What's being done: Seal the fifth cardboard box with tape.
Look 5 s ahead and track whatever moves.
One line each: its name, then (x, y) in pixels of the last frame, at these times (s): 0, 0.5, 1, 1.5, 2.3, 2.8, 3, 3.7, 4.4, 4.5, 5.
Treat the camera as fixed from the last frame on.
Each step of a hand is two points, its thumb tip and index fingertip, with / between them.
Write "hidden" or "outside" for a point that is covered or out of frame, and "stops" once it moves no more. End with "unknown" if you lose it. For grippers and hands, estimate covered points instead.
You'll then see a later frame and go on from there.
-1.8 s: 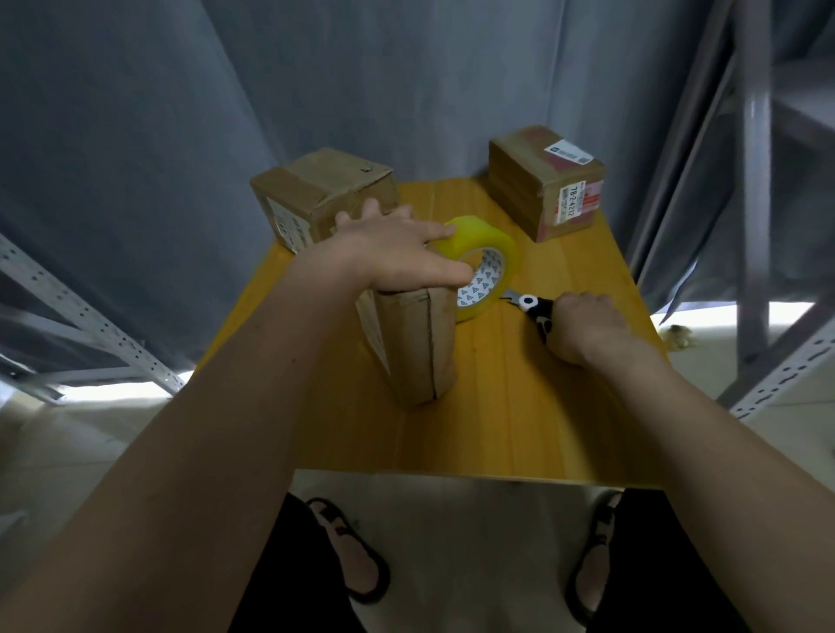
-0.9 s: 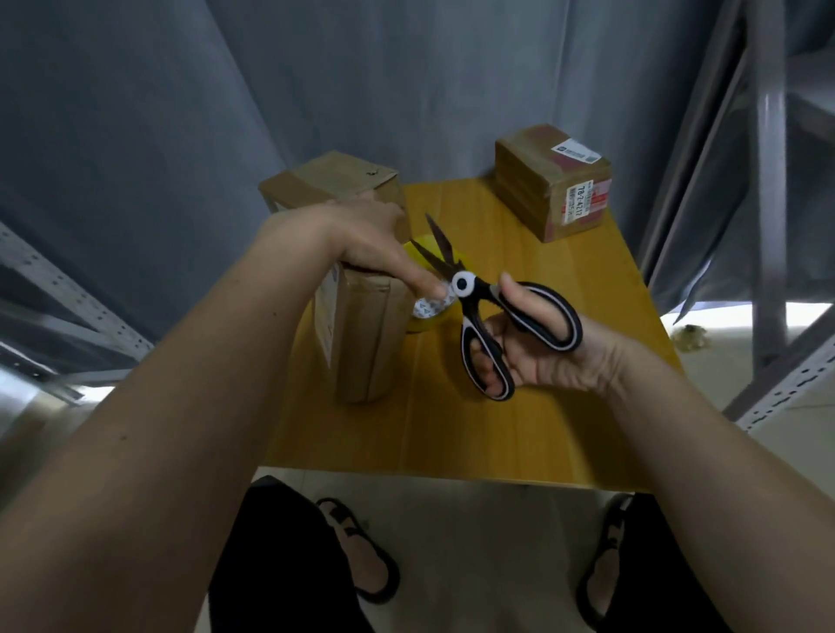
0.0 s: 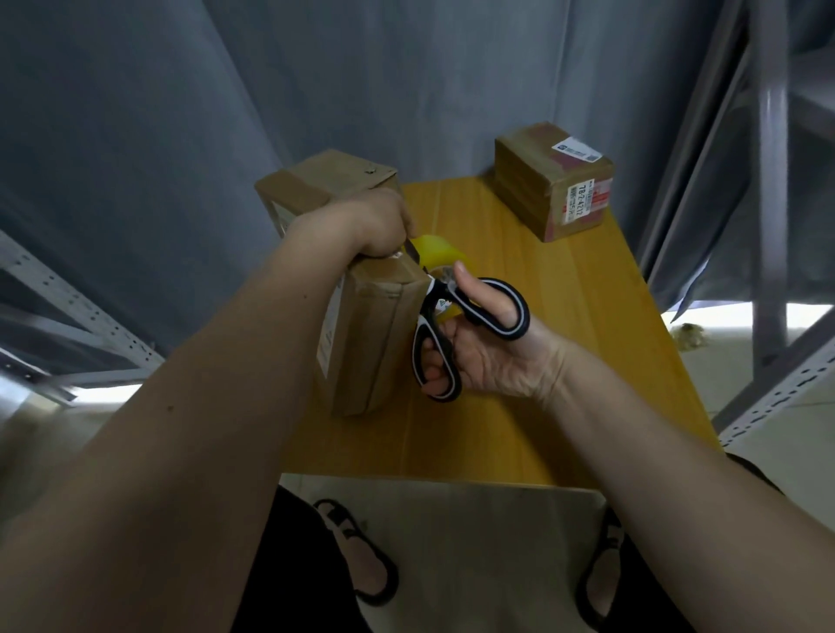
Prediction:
flat brown cardboard box: (370, 329) (369, 331) (363, 332) (366, 334) (360, 337) (350, 341) (331, 347) (400, 356) (425, 354) stops
yellow tape roll: (440, 265) (443, 263) (448, 272) (448, 272) (437, 282) (434, 282) (429, 282) (455, 264) (459, 241) stops
black and white scissors: (446, 303) (447, 303) (441, 307) (457, 317) (498, 352) (461, 396) stops
left hand: (385, 234)/(416, 237) (424, 246)/(429, 251) (395, 234)/(445, 242) (440, 235)/(398, 213) (397, 249)/(433, 234) (387, 251)/(416, 215) (366, 256)/(382, 182) (356, 308)/(338, 275) (419, 270)/(355, 228) (429, 252)/(365, 219) (437, 250)/(411, 226)
right hand: (449, 269)/(409, 332) (448, 275)/(450, 330) (453, 275)/(435, 348) (474, 287)/(461, 361) (492, 373)/(497, 346) (459, 307)/(475, 244) (445, 281)/(460, 238) (468, 280)/(501, 250) (482, 268)/(501, 225) (480, 263)/(498, 215) (485, 268)/(497, 218)

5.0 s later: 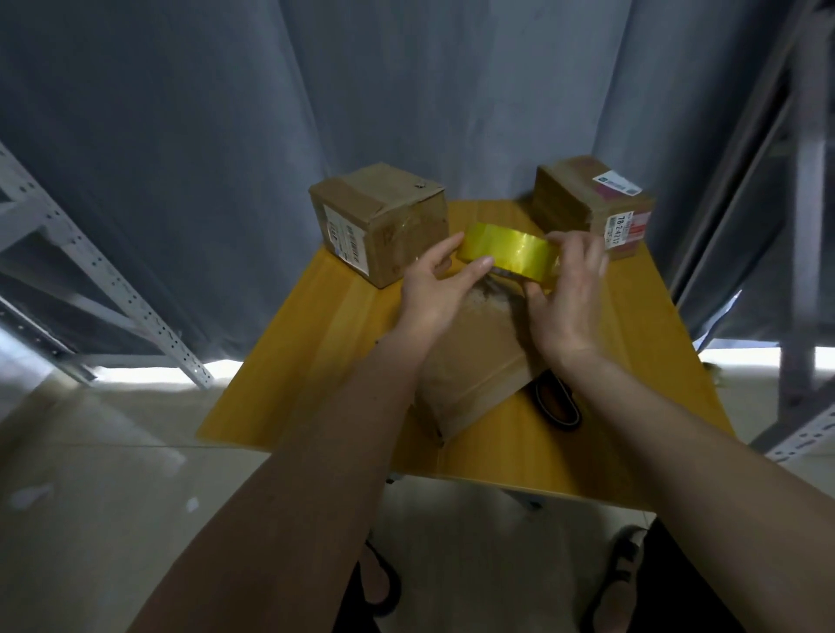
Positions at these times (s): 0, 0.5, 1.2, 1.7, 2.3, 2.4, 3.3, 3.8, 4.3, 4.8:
yellow tape roll: (509, 252) (514, 244) (503, 266) (480, 260) (498, 244) (499, 247) (514, 259) (501, 283) (493, 290) (493, 293)
black and white scissors: (553, 394) (553, 394) (553, 394) (564, 346) (588, 336) stops
left hand: (489, 262)/(463, 238) (463, 248)/(457, 236) (505, 201)/(513, 238) (493, 248)/(494, 241) (517, 283)/(510, 246) (519, 282)/(514, 247) (528, 282)/(528, 254) (510, 292)/(506, 278) (504, 295)/(500, 287) (499, 302)/(493, 289)
right hand: (531, 282)/(548, 237) (539, 271)/(554, 221) (531, 262)/(558, 221) (563, 360)/(540, 325) (508, 247)/(488, 242) (508, 254)/(488, 245) (511, 237)/(508, 251) (529, 279)/(505, 275) (510, 267)/(500, 280) (510, 267)/(496, 278)

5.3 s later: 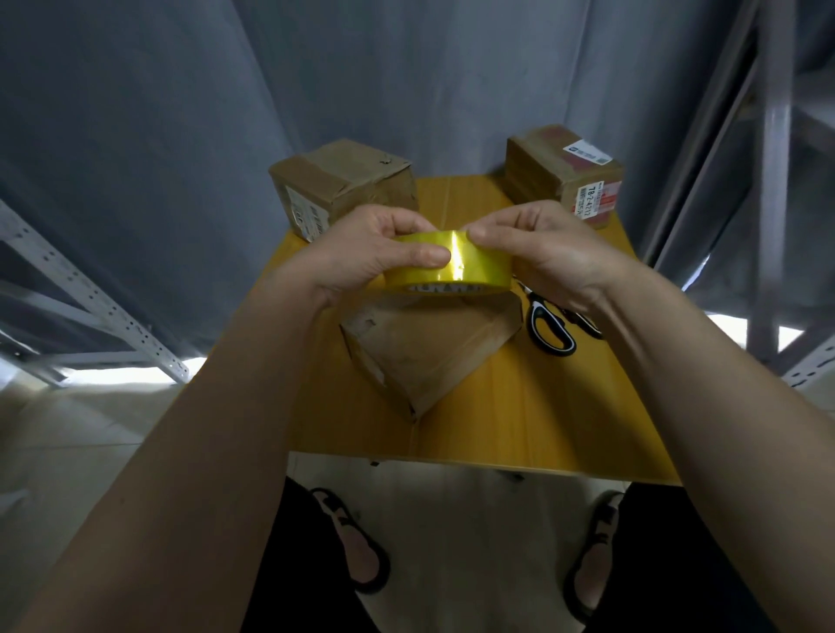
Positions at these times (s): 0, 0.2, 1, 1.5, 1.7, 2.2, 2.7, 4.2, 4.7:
yellow tape roll: (447, 261) (443, 259) (446, 278) (447, 276) (448, 274) (456, 275) (459, 277) (452, 257) (452, 261)
left hand: (451, 263)/(452, 251) (442, 258)/(444, 248) (469, 265)/(460, 280) (463, 253)/(457, 276) (455, 253)/(453, 275) (464, 278)/(472, 270) (481, 277)/(476, 277) (464, 238)/(467, 241) (465, 246)/(471, 247)
right hand: (467, 238)/(453, 244) (471, 237)/(447, 241) (471, 200)/(482, 259) (475, 192)/(482, 252) (476, 187)/(483, 249) (481, 183)/(486, 244) (480, 180)/(489, 242) (448, 273)/(454, 227) (451, 279)/(449, 236)

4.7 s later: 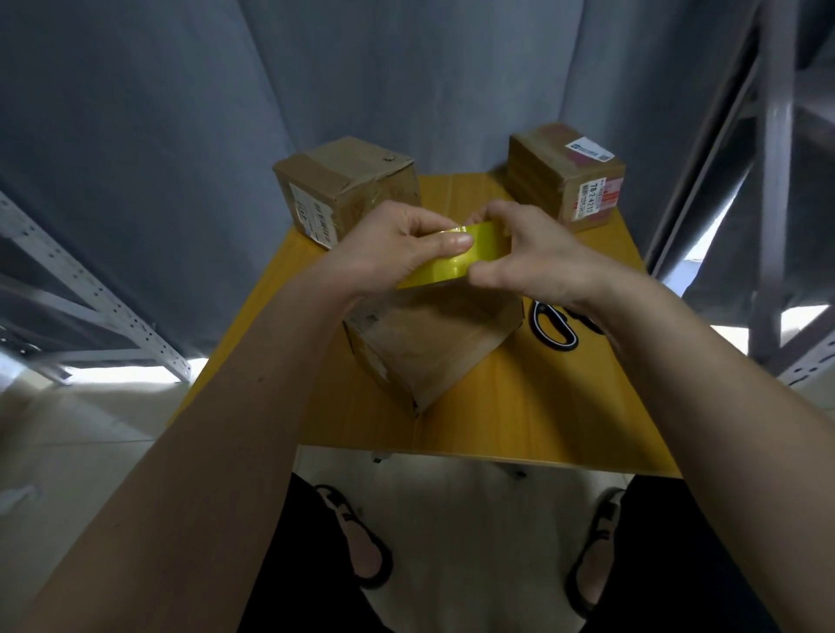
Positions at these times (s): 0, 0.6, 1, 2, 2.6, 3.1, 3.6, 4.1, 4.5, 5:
yellow tape roll: (455, 255) (451, 263) (454, 265) (453, 204) (461, 239) (457, 256) (457, 257) (457, 260) (458, 257) (467, 252)
left hand: (469, 239)/(475, 240) (454, 247)/(473, 247) (450, 251)/(473, 237) (418, 157)/(390, 173) (477, 222)/(482, 235) (459, 252)/(480, 252) (476, 246)/(484, 247) (463, 249)/(488, 249) (487, 249)/(493, 237) (478, 278)/(484, 247)
right hand: (455, 272)/(453, 230) (455, 267)/(454, 240) (469, 256)/(461, 233) (468, 193)/(472, 211) (488, 134)/(468, 154) (475, 164)/(466, 210) (475, 162)/(461, 205) (476, 160)/(460, 205) (478, 157)/(467, 201) (491, 143)/(481, 199)

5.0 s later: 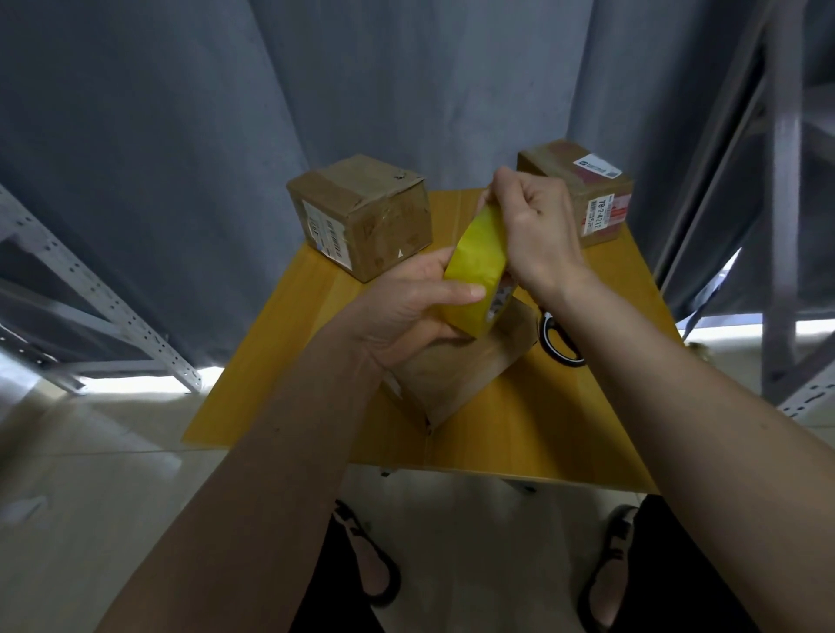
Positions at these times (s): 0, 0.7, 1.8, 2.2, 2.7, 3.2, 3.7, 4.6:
left hand: (490, 297)/(495, 264) (489, 276)/(500, 253) (490, 268)/(498, 259) (487, 273)/(496, 249) (501, 287)/(505, 247) (497, 279)/(501, 252) (488, 285)/(492, 267) (487, 287)/(498, 271)
right hand: (502, 165)/(492, 218) (503, 164)/(492, 219) (499, 163)/(477, 215) (504, 161)/(485, 213) (517, 157)/(504, 211) (513, 150)/(488, 201) (513, 158)/(488, 212) (509, 170)/(490, 222)

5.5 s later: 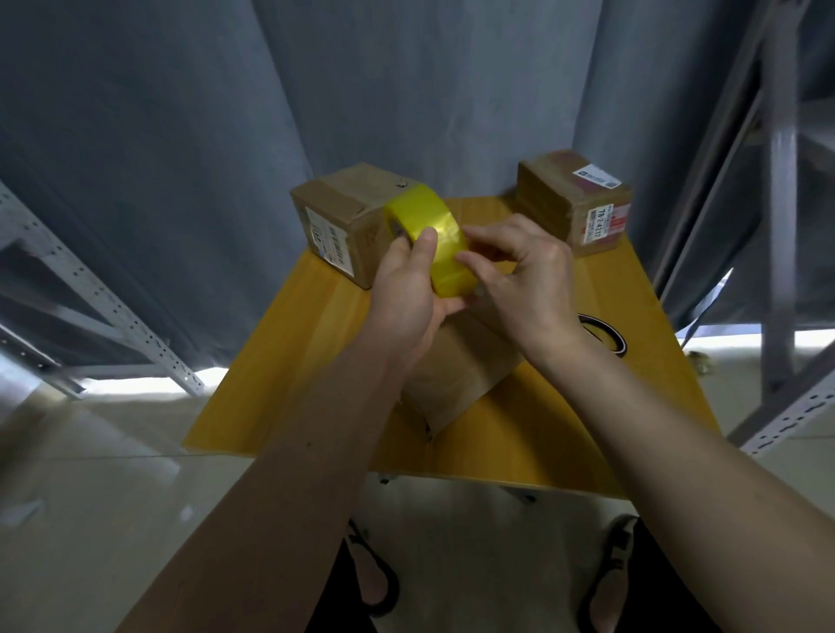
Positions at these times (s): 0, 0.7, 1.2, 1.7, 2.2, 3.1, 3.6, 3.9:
yellow tape roll: (432, 240) (427, 242) (428, 244) (429, 251) (423, 248) (463, 272) (524, 306) (574, 327)
left hand: (431, 237)/(448, 238) (416, 225)/(445, 230) (420, 225)/(444, 230) (411, 229)/(459, 230) (407, 222)/(456, 229) (480, 277)/(486, 245) (508, 243)/(498, 254) (483, 396)/(436, 297)
right hand: (461, 250)/(463, 226) (459, 243)/(462, 245) (455, 241)/(459, 239) (438, 264)/(442, 222) (442, 246)/(451, 254) (473, 211)/(475, 197) (534, 210)/(536, 197) (597, 219)/(607, 215)

